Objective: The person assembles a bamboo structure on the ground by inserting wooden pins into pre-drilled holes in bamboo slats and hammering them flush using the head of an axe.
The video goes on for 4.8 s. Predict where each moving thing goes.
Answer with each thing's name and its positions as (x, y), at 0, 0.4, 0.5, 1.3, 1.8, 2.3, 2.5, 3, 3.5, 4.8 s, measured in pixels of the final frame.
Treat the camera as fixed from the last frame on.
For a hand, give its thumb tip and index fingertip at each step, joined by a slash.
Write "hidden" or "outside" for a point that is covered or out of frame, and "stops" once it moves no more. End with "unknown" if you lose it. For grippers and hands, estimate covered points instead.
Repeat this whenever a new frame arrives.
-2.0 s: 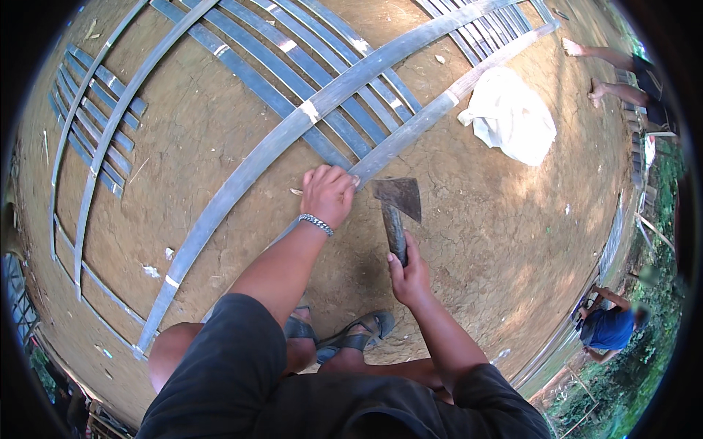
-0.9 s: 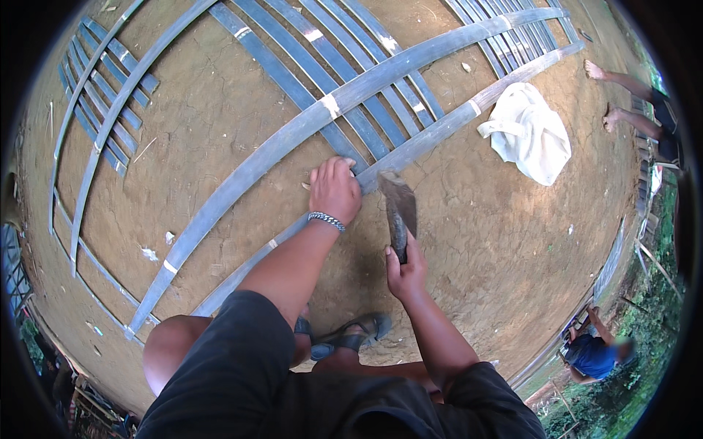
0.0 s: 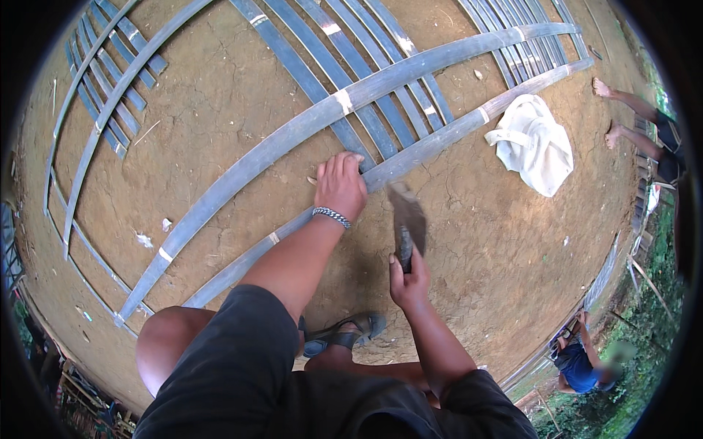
axe with dark handle: (405, 230) (397, 233) (412, 228) (478, 225) stops
left hand: (355, 173)/(358, 159) (355, 173)/(360, 158) (355, 173)/(360, 158) (346, 167)/(349, 153) (360, 188)/(349, 165) (360, 207)/(374, 167) (370, 215)/(374, 169) (360, 220)/(372, 172) (322, 261)/(299, 215) (150, 185)/(132, 158)
right hand: (394, 258)/(408, 235) (390, 257)/(405, 234) (394, 256)/(410, 232) (455, 255)/(479, 241) (495, 277)/(515, 257) (464, 360)/(478, 348) (465, 366)/(477, 355) (479, 276)/(489, 258) (462, 242)/(475, 236) (456, 235)/(468, 232)

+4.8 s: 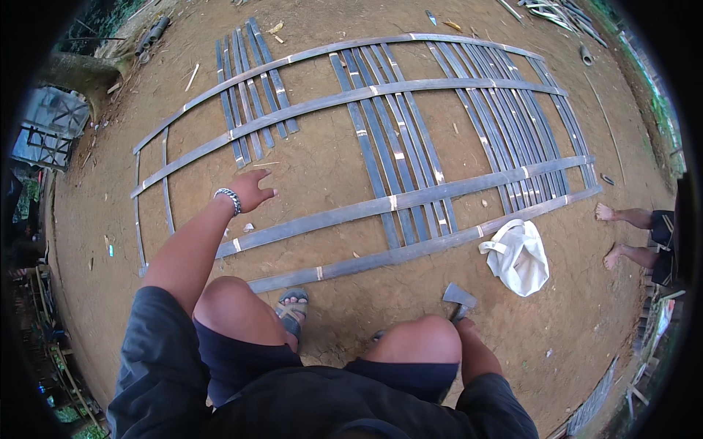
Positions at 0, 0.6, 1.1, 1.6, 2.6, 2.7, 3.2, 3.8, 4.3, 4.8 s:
blue-grey bamboo slat: (274, 74) (286, 75) (287, 76) (303, 99) (341, 134) (345, 142) (353, 151) (360, 159) stops
left hand: (278, 193)/(270, 171) (309, 132)/(299, 128) (320, 139)/(309, 135) (331, 145)/(312, 138) (368, 188)/(346, 164) (370, 192)/(349, 170) (370, 187)/(351, 163) (367, 186)/(356, 169) (369, 191)/(367, 189) (368, 188)/(367, 185)
right hand: (450, 326)/(461, 328) (441, 371)/(458, 367) (395, 358)/(412, 351) (392, 324)/(405, 311) (377, 322)/(389, 312) (375, 321)/(387, 310) (387, 286)/(397, 284) (379, 274)/(392, 271) stops

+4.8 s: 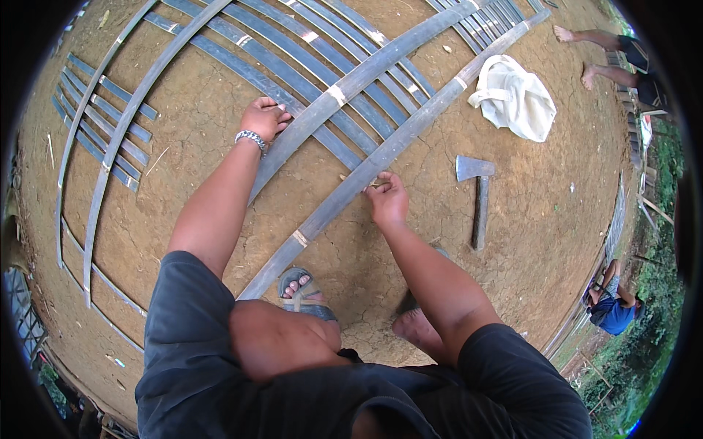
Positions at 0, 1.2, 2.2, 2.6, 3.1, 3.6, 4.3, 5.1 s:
blue-grey bamboo slat: (250, 75) (257, 74) (265, 78) stops
small thin pin: hidden hidden hidden hidden hidden (424, 200) (350, 174) (338, 161)
left hand: (283, 105)/(278, 104) (285, 104)/(279, 103) (217, 276)/(204, 266) (259, 274)/(246, 256) (323, 236)/(313, 213) (428, 207)/(422, 196) (354, 176)/(349, 178) (339, 163)/(336, 164)
right hand: (363, 190)/(376, 178) (361, 191)/(376, 179) (507, 100)/(504, 101) (496, 100)/(492, 101) (512, 100)/(510, 100) (426, 198)/(428, 198) (425, 221)/(420, 208) (370, 188)/(377, 178)

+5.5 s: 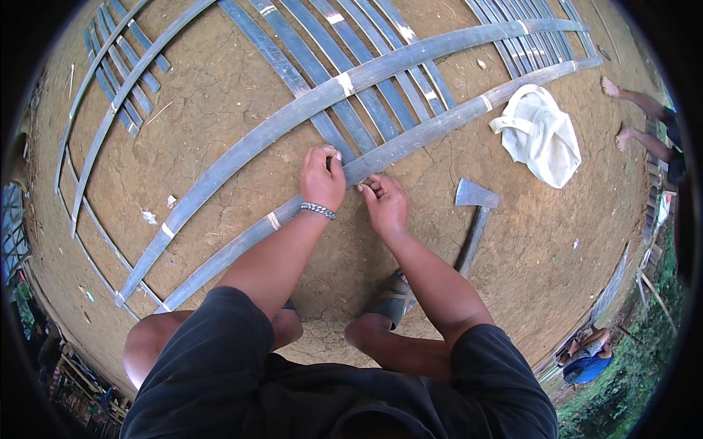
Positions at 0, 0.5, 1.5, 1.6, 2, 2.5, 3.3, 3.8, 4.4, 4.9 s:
axe with dark handle: (480, 218) (480, 218) (479, 217) (480, 217) (479, 218) (482, 217) (379, 216) (374, 205) (389, 208) (381, 205)
small thin pin: (336, 154) (340, 155) (353, 170) (352, 169) (353, 169) (357, 169) (360, 169) (358, 171) (359, 170) hidden
left hand: (336, 154)/(332, 155) (339, 156)/(335, 157) (353, 173)/(351, 173) (352, 173)/(350, 173) (353, 171)/(347, 172) (357, 171)/(351, 173) (355, 172)/(353, 173) (356, 173)/(350, 174) (354, 173)/(349, 176) (337, 165)/(342, 154)
right hand: (361, 189)/(370, 181) (375, 200)/(381, 186) (465, 236)/(480, 229) (465, 242)/(483, 236) (461, 247)/(480, 243) (464, 246)/(482, 241) (371, 251)/(389, 225) (372, 238)/(391, 209) stops

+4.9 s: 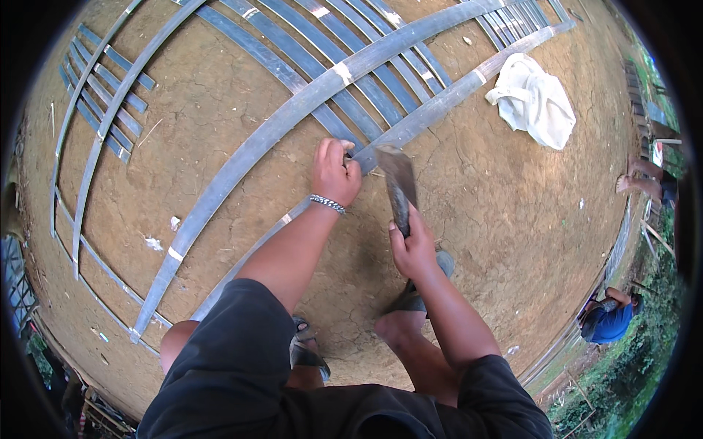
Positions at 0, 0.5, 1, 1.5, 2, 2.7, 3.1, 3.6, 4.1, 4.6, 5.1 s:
axe with dark handle: (398, 191) (394, 189) (389, 192) (408, 192) (412, 197) (395, 190) (388, 194) (425, 197) (523, 256) (505, 203) (514, 199)
left hand: (345, 158)/(348, 146) (341, 157)/(345, 144) (341, 157)/(347, 143) (344, 155)/(352, 135) (343, 153)/(351, 135) (343, 154)/(354, 137) (342, 151)/(353, 134) (341, 153)/(352, 135) (340, 172)/(330, 151) (296, 236)/(292, 223) (372, 262)/(366, 248)
right hand: (394, 226)/(409, 193) (391, 225)/(407, 192) (388, 227)/(401, 194) (402, 226)/(418, 196) (393, 227)/(410, 194) (396, 226)/(408, 193) (395, 228)/(404, 194) (427, 235)/(437, 199) (513, 283)/(529, 260) (484, 233)/(500, 211) (479, 211)/(498, 184)

